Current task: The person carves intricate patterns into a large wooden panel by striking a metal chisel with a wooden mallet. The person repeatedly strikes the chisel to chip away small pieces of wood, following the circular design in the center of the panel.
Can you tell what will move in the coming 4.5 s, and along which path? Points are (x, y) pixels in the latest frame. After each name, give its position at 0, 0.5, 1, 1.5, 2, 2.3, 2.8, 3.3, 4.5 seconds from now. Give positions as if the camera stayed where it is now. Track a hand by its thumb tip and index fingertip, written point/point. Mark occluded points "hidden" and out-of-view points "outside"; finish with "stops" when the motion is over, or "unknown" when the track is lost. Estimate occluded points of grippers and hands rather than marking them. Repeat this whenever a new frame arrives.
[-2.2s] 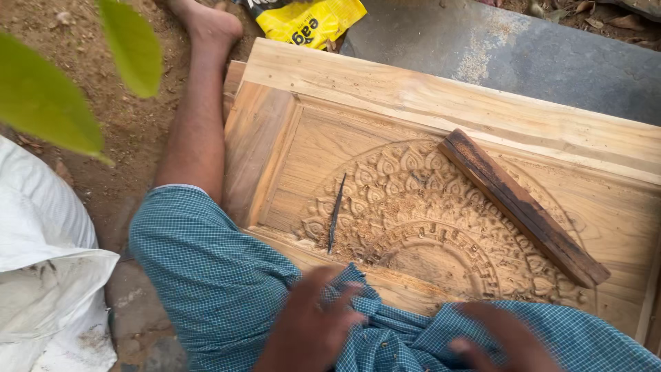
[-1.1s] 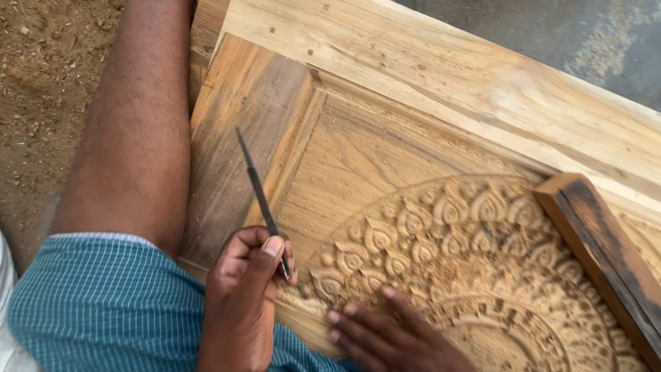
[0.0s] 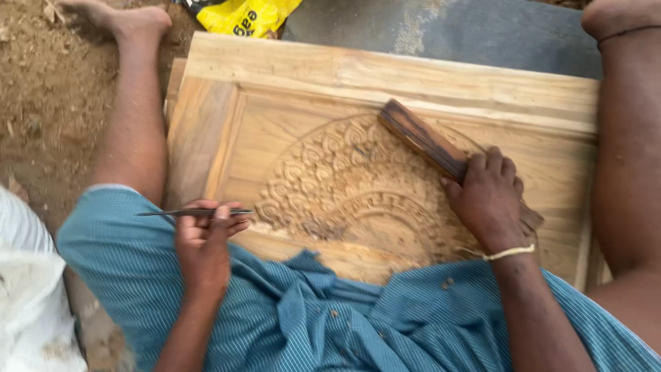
thin metal chisel: (196, 213) (304, 269) (280, 243) (279, 186) (293, 190) (283, 180) (281, 184) (270, 198) (251, 226)
wooden block mallet: (458, 167) (451, 169) (453, 161) (468, 193) (428, 146) (434, 136) (364, 122) (321, 166) (366, 177)
left hand: (224, 205)/(214, 200) (308, 276)/(304, 279) (287, 260)/(291, 261) (290, 201)/(288, 187) (294, 203)/(296, 198) (292, 200)/(293, 190) (297, 204)/(291, 195) (289, 209)/(284, 203) (279, 216)/(272, 224)
right hand: (446, 180)/(478, 158) (453, 197)/(479, 171) (456, 193)/(477, 164) (466, 238)/(478, 231) (412, 223)/(434, 196) (393, 180)/(405, 157) (350, 158)/(358, 140) (329, 182)/(328, 160) (380, 230)/(387, 179)

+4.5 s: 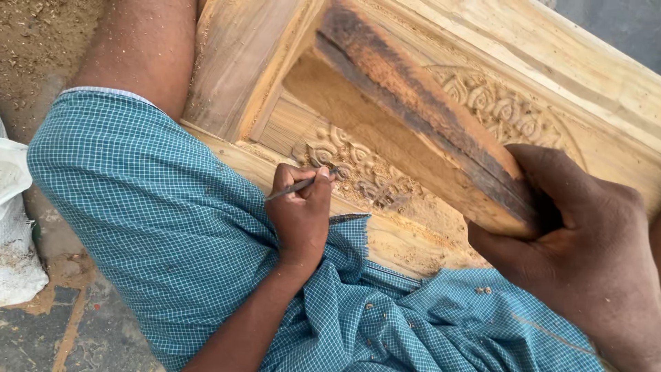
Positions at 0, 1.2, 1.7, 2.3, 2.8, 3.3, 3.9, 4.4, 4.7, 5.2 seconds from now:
thin metal chisel: (302, 185) hidden (324, 152) (308, 158) (326, 162) (329, 151) (221, 120) (166, 147) (171, 155) (211, 184)
wooden block mallet: (454, 150) (274, 145) (385, 117) (407, 141) (414, 141) (433, 162) (543, 221) (458, 263) (452, 251) (422, 237)
left hand: (325, 172)/(316, 179) (339, 169)/(329, 174) (342, 161)/(330, 154) (334, 159)/(319, 156) (341, 162)/(330, 153) (342, 167)/(332, 146) (267, 141)/(250, 133) (192, 137)/(183, 139) (208, 149)/(191, 147) (232, 179)/(219, 175)
right hand: (484, 226)/(508, 167) (402, 164)/(392, 135) (430, 143)/(435, 114) (459, 195)/(464, 136) (454, 175)/(460, 131) (470, 201)/(482, 141) (487, 275)/(499, 256) (439, 285)/(439, 280) (430, 275)/(439, 266) (399, 273)/(438, 245)

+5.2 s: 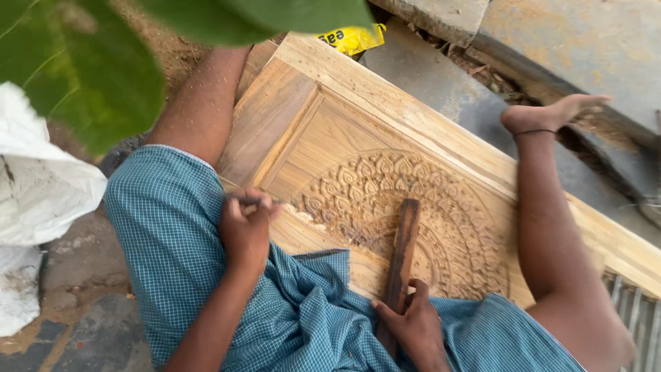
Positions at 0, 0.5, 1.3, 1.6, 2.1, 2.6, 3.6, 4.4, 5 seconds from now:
thin metal chisel: (251, 200) (268, 221) hidden hidden (292, 195) (300, 184) (289, 226) hidden hidden
wooden block mallet: (399, 277) (440, 257) (336, 170) (341, 167) (350, 162) (369, 167) (452, 266) (316, 215) (322, 180)
left hand: (268, 199)/(258, 195) (288, 212)/(282, 214) (298, 204)/(287, 195) (292, 204)/(286, 198) (300, 195)/(292, 190) (306, 196)/(301, 187) (312, 221)/(305, 219) (321, 235)/(312, 228) (315, 226)/(310, 224)
right hand: (378, 305)/(411, 287) (423, 282)/(426, 262) (346, 177)/(330, 155) (346, 161)/(346, 153) (355, 175)/(354, 158) (374, 181)/(377, 157) (426, 301)/(437, 293) (356, 220)/(354, 186) (355, 206)/(362, 182)

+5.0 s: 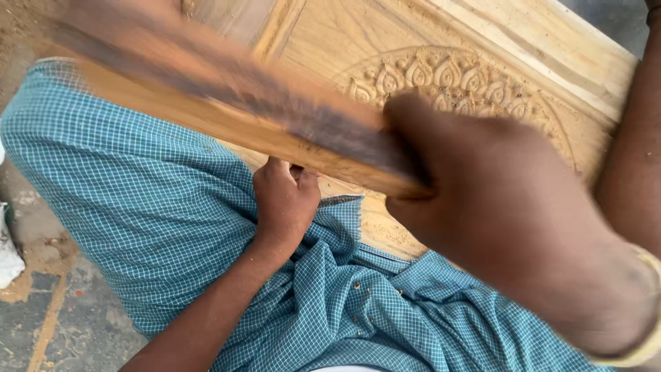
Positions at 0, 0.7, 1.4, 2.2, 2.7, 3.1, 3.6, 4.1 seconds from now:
thin metal chisel: hidden hidden (289, 152) (268, 124) (227, 119) (222, 121) stops
wooden block mallet: (310, 129) (346, 129) (353, 115) (553, 178) (535, 174) (531, 182) (528, 179) (522, 179)
left hand: (309, 168)/(302, 166) (309, 164)/(303, 165) (309, 163)/(299, 154) (293, 132)/(286, 127) (255, 115)/(243, 112) (246, 114)/(237, 116) stops
right hand: (373, 168)/(380, 123) (425, 197)/(436, 124) (417, 172)/(419, 104) (528, 206)/(524, 197) (496, 204)/(499, 197) (496, 205)/(503, 197) (494, 202)/(498, 197) (490, 202)/(493, 197)

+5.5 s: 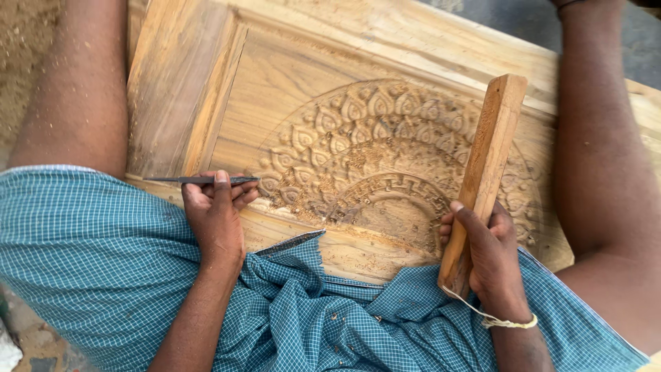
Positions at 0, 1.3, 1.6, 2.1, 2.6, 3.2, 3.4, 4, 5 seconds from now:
thin metal chisel: (201, 180) (320, 272) (215, 187) (189, 145) (203, 148) (264, 186) (335, 145) (373, 160) (363, 155)
wooden block mallet: (480, 186) (488, 220) (470, 198) (484, 185) (469, 171) (511, 187) (527, 213) (491, 219) (500, 216)
left hand: (221, 174)/(217, 177) (331, 275)/(330, 262) (232, 189)/(239, 178) (210, 141)/(215, 137) (229, 153)/(215, 144) (282, 188)/(274, 176) (330, 161)/(338, 149) (343, 157)/(352, 164) (340, 151)/(347, 159)
right hand: (457, 207)/(460, 203) (480, 224)/(465, 223) (456, 208)/(447, 208) (455, 204)/(462, 195) (445, 183)/(448, 184) (499, 203)/(486, 186) (492, 254)/(488, 225) (445, 280)/(463, 246) (423, 252)/(459, 229)

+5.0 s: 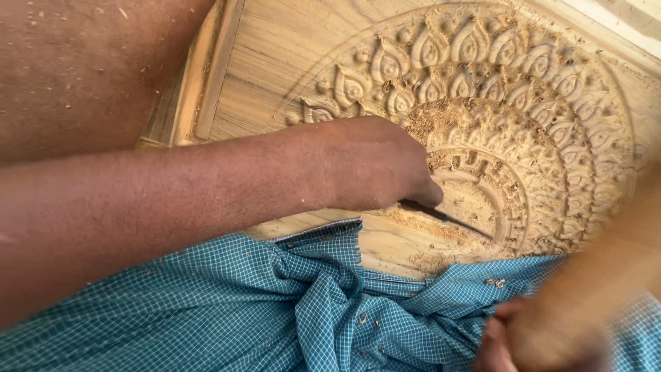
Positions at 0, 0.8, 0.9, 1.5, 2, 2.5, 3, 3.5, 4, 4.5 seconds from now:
thin metal chisel: (437, 214) (402, 152) (396, 148) (360, 159) (357, 192) (361, 182) (366, 172) (370, 162) (438, 138) (443, 144)
wooden block mallet: (594, 279) (547, 156) (636, 127) (527, 120) (439, 171) (434, 186) (416, 174) (517, 137) (634, 179) (604, 149)
left hand: (408, 210)/(410, 210) (391, 175)/(397, 150) (389, 175)/(391, 153) (372, 186)/(369, 165) (373, 190)/(361, 188) (373, 202)/(364, 213) (374, 195)/(366, 214) (396, 181)/(382, 164) (412, 155)/(431, 142) (407, 154)/(436, 140)
right hand: (496, 310)/(532, 277) (586, 210)/(609, 142) (592, 183)/(619, 130) (560, 188)/(554, 113) (508, 196)/(493, 151) (552, 230)/(535, 147) (540, 215)/(504, 125) (579, 197)/(566, 128) (572, 284)/(591, 256) (599, 240)/(608, 219)

